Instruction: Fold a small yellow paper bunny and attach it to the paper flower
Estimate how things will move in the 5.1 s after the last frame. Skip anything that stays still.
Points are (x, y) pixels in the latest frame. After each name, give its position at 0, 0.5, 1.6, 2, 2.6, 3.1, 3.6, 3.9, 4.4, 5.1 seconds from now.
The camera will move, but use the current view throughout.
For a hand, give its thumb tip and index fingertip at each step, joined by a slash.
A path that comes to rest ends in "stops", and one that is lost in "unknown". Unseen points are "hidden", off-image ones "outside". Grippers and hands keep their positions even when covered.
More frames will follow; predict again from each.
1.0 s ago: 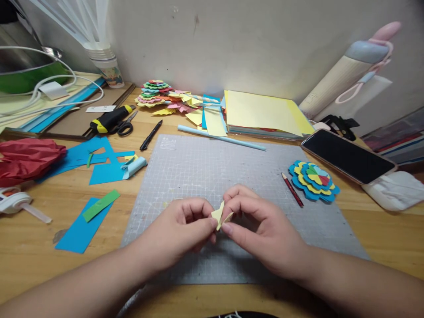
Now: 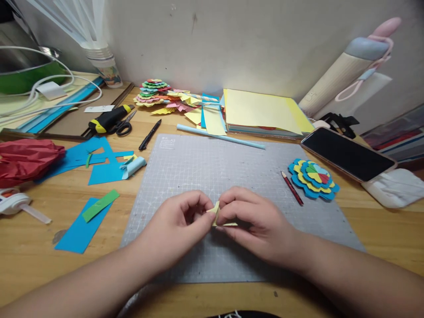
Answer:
small yellow folded paper bunny: (216, 214) (209, 212) (206, 213) (204, 213) (205, 213) (208, 212) stops
left hand: (216, 213)/(213, 222) (203, 214)/(205, 218) (199, 218)/(197, 228) (199, 219)/(199, 226) (199, 219)/(201, 225) (201, 224)/(206, 226) (196, 225)/(204, 226) (197, 226)/(204, 226) (203, 225)/(206, 232) (200, 230)/(206, 229)
right hand: (221, 225)/(219, 231) (217, 222)/(212, 227) (207, 223)/(210, 221) (206, 223)/(210, 220) (208, 223)/(210, 222) (214, 213)/(214, 216) (215, 208)/(215, 213) (217, 209)/(215, 212) (217, 208)/(215, 212) (217, 200)/(217, 207)

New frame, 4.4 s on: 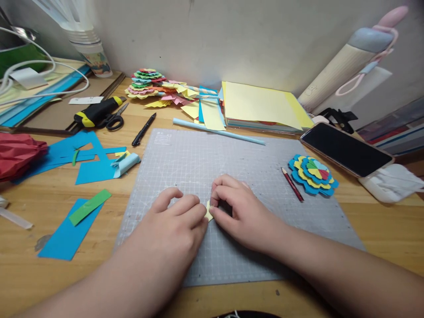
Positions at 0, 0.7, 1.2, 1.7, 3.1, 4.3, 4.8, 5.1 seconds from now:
small yellow folded paper bunny: (209, 212) (209, 211) (208, 209) (206, 210) (211, 210) (226, 232) (228, 245) (229, 250)
left hand: (203, 225)/(205, 232) (199, 231)/(206, 229) (198, 230)/(204, 228) (198, 230)/(205, 228) (212, 215)/(207, 222) (216, 234)/(226, 245) (212, 249)/(230, 266) (211, 253)/(229, 271)
right hand: (216, 207)/(215, 211) (217, 199)/(217, 206) (219, 225)/(207, 220) (221, 218)/(208, 218) (215, 221)/(206, 216) (235, 243)/(232, 251) (241, 259)/(238, 265) (245, 262)/(243, 272)

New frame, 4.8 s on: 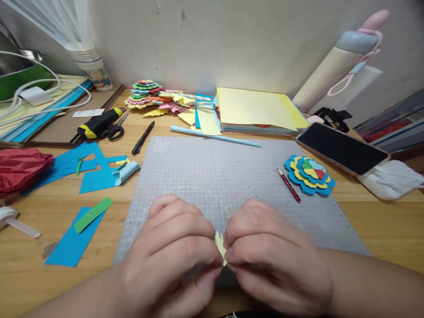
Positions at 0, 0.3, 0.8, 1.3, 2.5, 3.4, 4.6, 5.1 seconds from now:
small yellow folded paper bunny: (221, 247) (221, 252) (219, 246) (222, 252) (228, 248) (221, 228) (221, 216) (220, 218)
left hand: (206, 252)/(222, 268) (205, 256)/(221, 272) (203, 246)/(220, 257) (206, 252)/(221, 264) (215, 251)/(212, 270) (217, 234)/(209, 258) (213, 225)/(210, 237) (210, 225)/(210, 238)
right hand: (233, 260)/(229, 266) (236, 263)/(233, 272) (233, 260)/(226, 261) (236, 261)/(234, 279) (226, 255)/(233, 257) (225, 214)/(228, 230) (229, 224)/(232, 228) (228, 213)/(231, 218)

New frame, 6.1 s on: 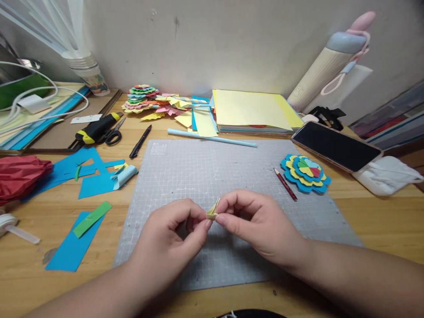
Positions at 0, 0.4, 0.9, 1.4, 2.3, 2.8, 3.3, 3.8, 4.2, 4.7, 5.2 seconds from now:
left hand: (207, 219)/(205, 231) (209, 218)/(204, 234) (211, 217)/(201, 231) (211, 218)/(203, 231) (214, 221)/(204, 235) (210, 210)/(199, 224) (214, 217)/(207, 235) (209, 213)/(201, 213) (207, 215)/(207, 216) (207, 215)/(208, 218) (207, 216)/(209, 221)
right hand: (215, 217)/(217, 218) (213, 213)/(214, 214) (215, 205)/(212, 210) (213, 209)/(214, 212) (213, 214)/(217, 219) (212, 209)/(219, 211) (208, 221)/(217, 219) (206, 223)/(222, 227) (206, 225)/(222, 231) (212, 225)/(224, 235) (213, 226)/(224, 234)

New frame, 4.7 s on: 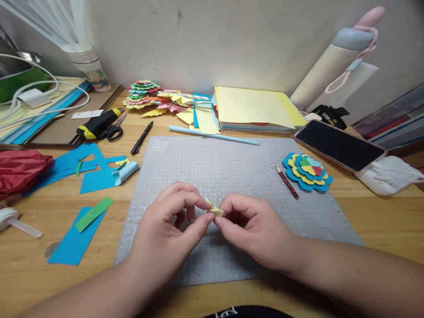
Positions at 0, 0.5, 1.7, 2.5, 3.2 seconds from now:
small yellow folded paper bunny: (216, 210) (216, 211) (214, 211) (214, 215) (211, 228)
left hand: (210, 211)/(211, 214) (209, 212)/(211, 217) (216, 211)/(204, 202) (216, 212)/(213, 222) (216, 218)/(209, 232)
right hand: (214, 221)/(226, 231) (215, 222)/(226, 230) (213, 225)/(228, 231) (210, 231)/(227, 233) (209, 241)/(222, 239)

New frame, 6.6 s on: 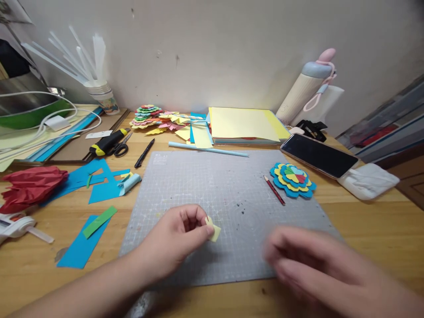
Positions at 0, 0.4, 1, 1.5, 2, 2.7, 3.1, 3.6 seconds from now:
small yellow folded paper bunny: (214, 231) (210, 214) (209, 213) (212, 214) (216, 214) (215, 215) (215, 210) (217, 206)
left hand: (219, 227)/(210, 233) (215, 212)/(207, 219) (215, 213)/(206, 218) (217, 215)/(211, 220) (218, 214)/(213, 217) (217, 215)/(212, 218) (215, 209)/(210, 217) (217, 207)/(210, 215)

